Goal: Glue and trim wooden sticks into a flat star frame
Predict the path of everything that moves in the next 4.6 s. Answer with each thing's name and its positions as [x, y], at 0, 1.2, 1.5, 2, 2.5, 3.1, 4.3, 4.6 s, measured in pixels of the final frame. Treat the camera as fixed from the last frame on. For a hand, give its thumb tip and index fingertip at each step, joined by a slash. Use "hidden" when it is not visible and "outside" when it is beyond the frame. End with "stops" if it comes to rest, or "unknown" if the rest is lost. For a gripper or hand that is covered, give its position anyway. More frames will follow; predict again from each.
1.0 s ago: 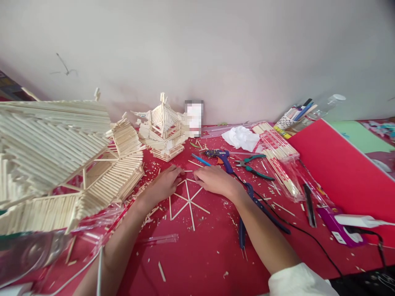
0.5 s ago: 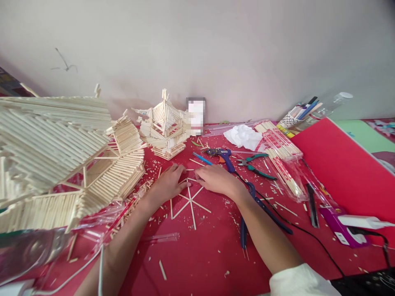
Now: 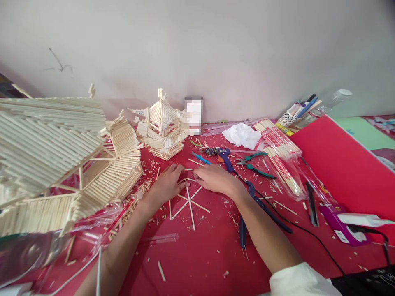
left hand: [186, 182]/[184, 175] [187, 181]/[185, 177] [187, 183]/[185, 178] [187, 183]/[187, 177] [187, 184]/[187, 177] [176, 175]/[184, 172] [196, 190]/[194, 176] [195, 191]/[196, 175]
right hand: [196, 179]/[198, 180] [196, 179]/[199, 182] [198, 179]/[199, 181] [213, 187]/[209, 185] [208, 180]/[204, 185] [210, 184]/[205, 183] [205, 192]/[199, 179] [206, 192]/[200, 180]

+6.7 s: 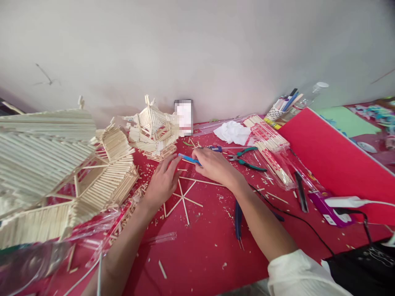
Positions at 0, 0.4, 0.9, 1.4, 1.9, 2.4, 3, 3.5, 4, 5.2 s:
blue pen: [191, 160] [190, 162] [205, 160] [210, 179] [210, 180] [210, 180] [210, 180] [214, 178] [215, 175] [203, 180]
blue pen cap: [181, 156] [180, 168] [174, 169] [169, 170] [164, 170] [164, 170] [164, 170] [164, 170] hidden [192, 181]
left hand: [178, 171]/[183, 157] [180, 173]/[179, 175] [165, 171]/[171, 165] [186, 183]/[190, 175] [192, 188]/[195, 180] [192, 187]/[195, 180] [192, 187]/[195, 180] [188, 183]/[196, 176] [157, 175]/[169, 171] [196, 183]/[200, 180]
right hand: [197, 164]/[193, 160] [179, 168]/[181, 165] [194, 161]/[188, 161] [201, 177]/[203, 180] [202, 180]/[204, 182] [202, 180]/[203, 182] [202, 180]/[203, 182] [204, 176]/[205, 178] [204, 174]/[204, 175] [201, 179]/[201, 179]

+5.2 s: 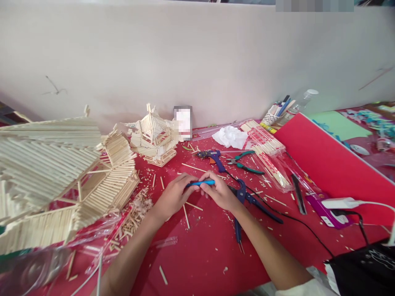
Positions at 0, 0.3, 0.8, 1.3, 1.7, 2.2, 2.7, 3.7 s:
long wooden stick: [200, 185] [200, 185] [199, 185] [199, 183] [198, 182] [198, 180] [198, 178] [202, 169]
blue pen: [202, 183] [196, 177] [168, 169] stops
blue pen cap: [192, 184] [188, 178] [171, 177] [156, 176] stops
large dark blue cutting pliers: [245, 200] [245, 200] [245, 200] [245, 200] [245, 200] [245, 200] [245, 200] [236, 205]
left hand: [196, 186]/[200, 184] [188, 179]/[190, 181] [162, 174]/[168, 168] [176, 180]/[184, 177] [181, 184]/[191, 178] [179, 181]/[189, 177] [189, 180]/[193, 179] [186, 176]/[189, 178]
right hand: [200, 183]/[201, 183] [204, 179]/[203, 175] [203, 186]/[201, 186] [206, 183]/[201, 185] [207, 183]/[200, 184] [210, 182]/[199, 181] [208, 181]/[197, 179] [229, 202]/[230, 190]

